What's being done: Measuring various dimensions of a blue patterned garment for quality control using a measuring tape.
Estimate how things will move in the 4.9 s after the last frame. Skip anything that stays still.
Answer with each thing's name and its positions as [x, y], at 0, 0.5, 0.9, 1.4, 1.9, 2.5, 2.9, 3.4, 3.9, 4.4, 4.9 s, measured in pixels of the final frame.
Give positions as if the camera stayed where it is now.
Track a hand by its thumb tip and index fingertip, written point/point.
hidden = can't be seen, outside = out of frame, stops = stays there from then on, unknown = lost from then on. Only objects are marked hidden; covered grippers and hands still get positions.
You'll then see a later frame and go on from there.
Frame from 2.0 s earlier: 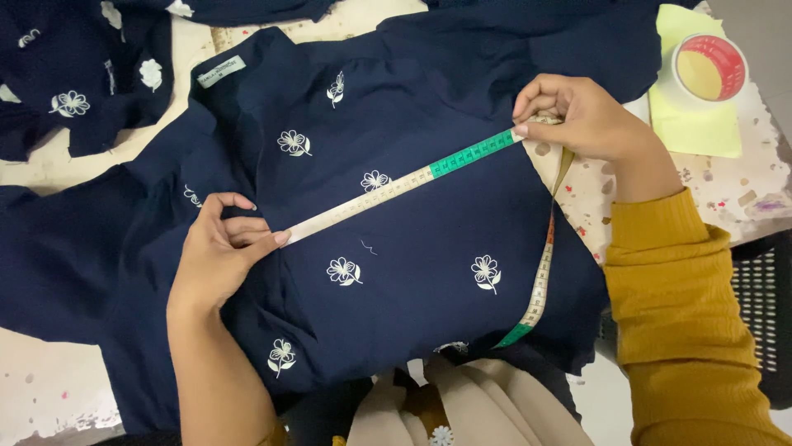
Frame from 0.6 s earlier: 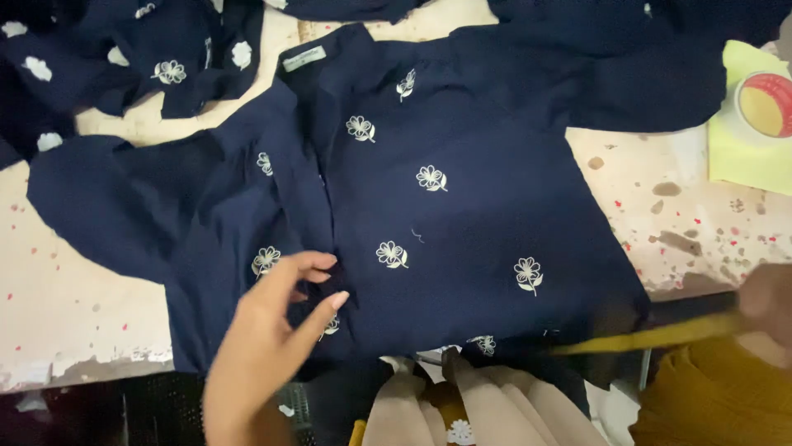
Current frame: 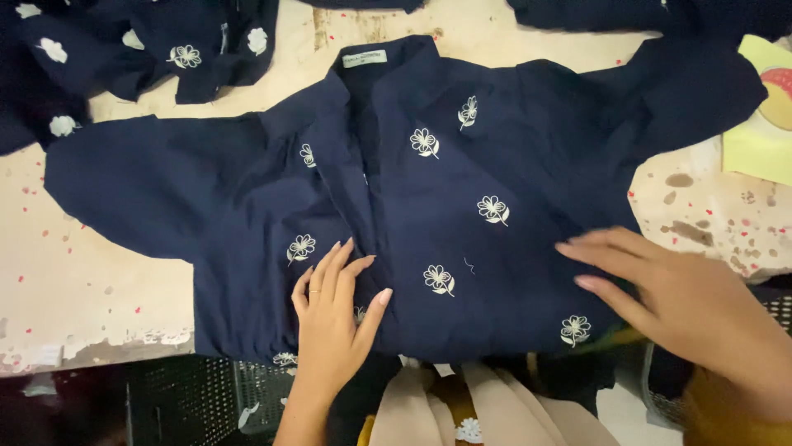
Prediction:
navy blouse with white embroidered flowers: [396, 217] [381, 211] [378, 212] [375, 212] [389, 211] [399, 188] [426, 247] [432, 232] [438, 235] [443, 224] [435, 227]
multicolored measuring tape: [613, 341] [472, 246] [451, 241] [449, 237] [459, 238] [472, 253] [507, 279] [510, 277] [511, 278] [567, 247] [529, 244]
left hand: [387, 293]/[373, 263] [363, 293]/[361, 249] [384, 305]/[387, 233] [378, 326]/[369, 265] [414, 327]/[407, 330] [428, 254]/[410, 223] [426, 226]/[422, 196] [428, 196]/[419, 162] [433, 189]/[420, 150] [440, 196]/[422, 146] [437, 198]/[420, 149]
right hand: [578, 285]/[558, 255] [372, 124]/[369, 114] [334, 146]/[357, 122] [348, 118]/[343, 87] [377, 119]/[383, 99] [387, 111]/[385, 105] [419, 156]/[420, 149] [448, 156]/[437, 149] [447, 160]/[436, 146] [561, 109]/[565, 102] [461, 131]/[452, 129]

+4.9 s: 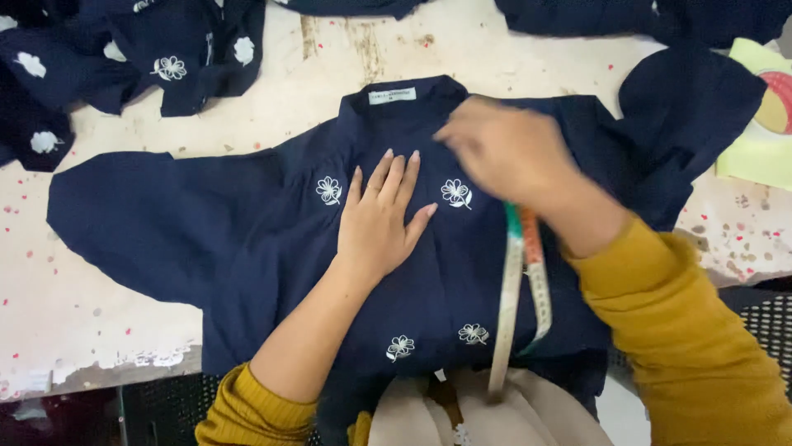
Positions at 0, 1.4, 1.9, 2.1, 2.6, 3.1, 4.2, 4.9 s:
multicolored measuring tape: [530, 254] [492, 272] [622, 392] [603, 372] [564, 330] [531, 106] [463, 126] [506, 112]
left hand: [434, 209]/[416, 159] [425, 266]/[411, 202] [394, 440]/outside [276, 403]/[319, 419] [521, 358]/[531, 336] [280, 193]/[302, 187] [267, 150]/[263, 148] [271, 149]/[264, 148]
right hand: [457, 142]/[448, 138] [443, 204]/[406, 182] unknown

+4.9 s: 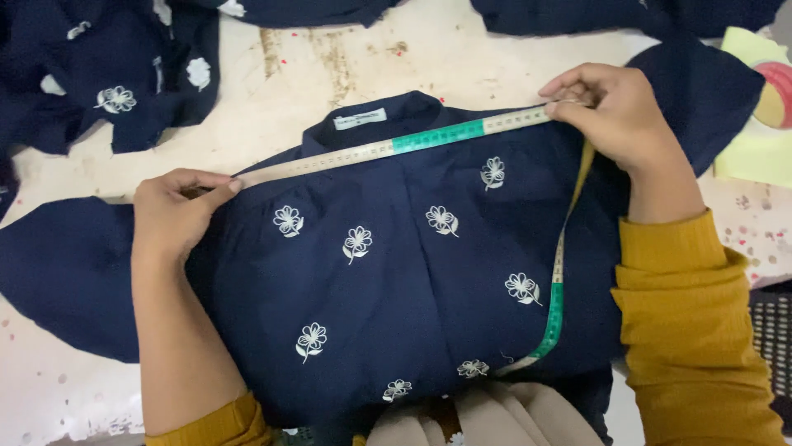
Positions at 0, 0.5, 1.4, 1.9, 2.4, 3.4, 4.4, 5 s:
navy blouse with white embroidered flowers: [415, 254] [415, 254] [415, 254] [403, 263] [284, 262] [249, 265] [260, 269] [285, 260]
multicolored measuring tape: [495, 124] [505, 123] [543, 317] [695, 365] [588, 357] [566, 286] [531, 330] [661, 397]
left hand: [239, 182]/[230, 181] [239, 183]/[232, 180] [467, 306]/[474, 291] [421, 241]/[410, 179] [290, 207]/[248, 166] [424, 216]/[423, 213] [469, 256]/[461, 234] [474, 259]/[455, 173]
right hand: [547, 111]/[544, 95] [538, 113]/[531, 102] [607, 327]/[558, 213] [754, 218]/[729, 189] [603, 211]/[584, 206] [548, 204]/[555, 186] [491, 262]/[494, 259] [720, 290]/[704, 280]

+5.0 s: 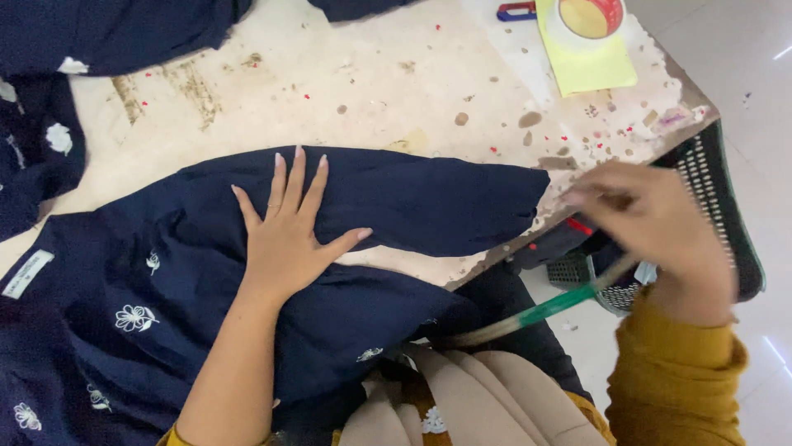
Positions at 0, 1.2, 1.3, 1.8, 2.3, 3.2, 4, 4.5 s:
navy blouse with white embroidered flowers: [204, 291] [184, 316] [182, 319] [178, 318] [186, 319] [200, 312] [204, 307] [206, 308]
multicolored measuring tape: [557, 304] [445, 324] [481, 310] [444, 314] [457, 306] [518, 317] [567, 272] [556, 312]
left hand: [366, 234]/[326, 162] [331, 212]/[340, 207] [323, 205]/[333, 201] [353, 231]/[365, 226] [360, 229]/[333, 175] [350, 241]/[323, 178] [353, 247]/[322, 178] [351, 248]/[319, 178]
right hand: [572, 196]/[564, 191] [448, 205]/[438, 202] [499, 179]/[487, 202] [421, 251]/[428, 245] [467, 231]/[461, 232] [507, 236]/[521, 238] [664, 205]/[687, 190] [593, 261]/[603, 282]

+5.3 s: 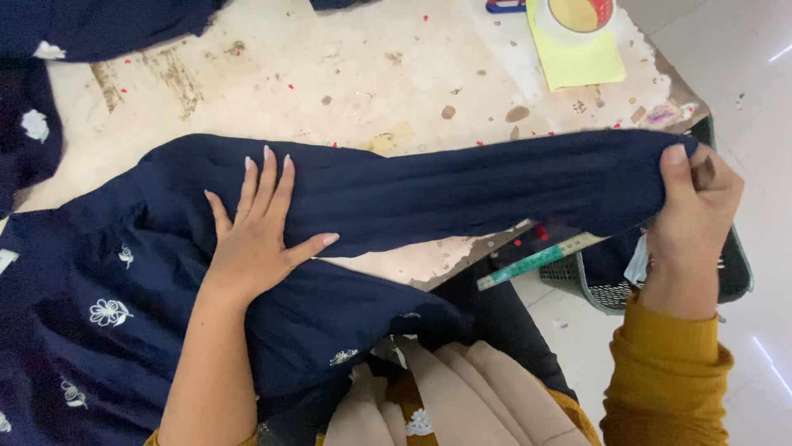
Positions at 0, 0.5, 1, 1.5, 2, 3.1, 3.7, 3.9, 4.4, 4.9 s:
navy blouse with white embroidered flowers: [179, 291] [205, 289] [210, 293] [212, 294] [217, 297] [203, 315] [200, 313] [205, 311] [201, 307] [212, 308]
multicolored measuring tape: [544, 256] [570, 253] [592, 251] [579, 240] [582, 230] [548, 257] [545, 258] [551, 254] [548, 243] [495, 234]
left hand: [332, 234]/[288, 157] [197, 191]/[144, 157] [228, 235]/[150, 157] [228, 240]/[150, 160] [234, 243]/[159, 161] [131, 181]/[145, 178] [136, 171]/[134, 179] [154, 177]/[149, 185] [160, 176]/[152, 182] [145, 173]/[144, 174]
right hand: [672, 147]/[665, 159] [658, 193]/[650, 158] [696, 161]/[681, 135] [629, 123]/[623, 95] [655, 71]/[645, 72] [621, 76]/[624, 76] [624, 74]/[632, 76] [624, 72]/[633, 75] [589, 95]/[586, 62] [536, 79]/[499, 44]

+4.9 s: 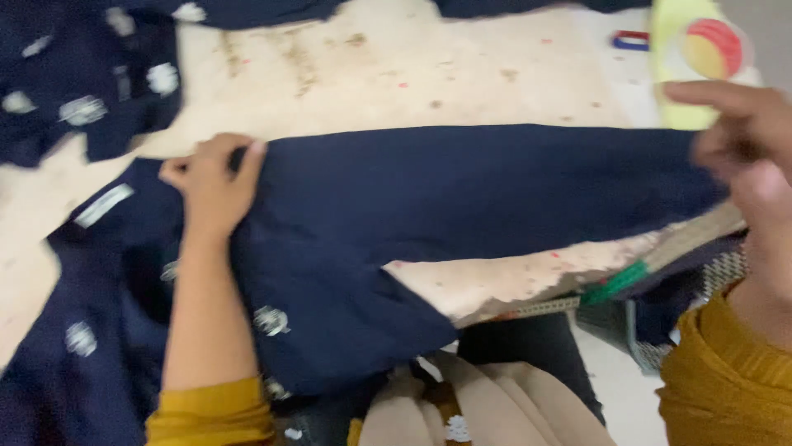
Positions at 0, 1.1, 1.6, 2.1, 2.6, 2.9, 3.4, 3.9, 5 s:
multicolored measuring tape: [625, 280] [405, 260] [399, 245] [396, 242] [457, 137] [573, 126] [576, 137] [573, 140] [567, 145]
left hand: [261, 147]/[258, 147] [243, 141]/[252, 153] [241, 140]/[250, 155] [256, 145]/[253, 151] [270, 147]/[260, 150] [269, 149]/[259, 151] stops
right hand: [730, 138]/[674, 92] [265, 150]/[264, 145] [276, 145]/[267, 133] [274, 144]/[272, 131] [478, 136]/[481, 144] [746, 117]/[751, 129] [754, 134]/[759, 147] [749, 136]/[765, 150] [742, 137]/[767, 130]

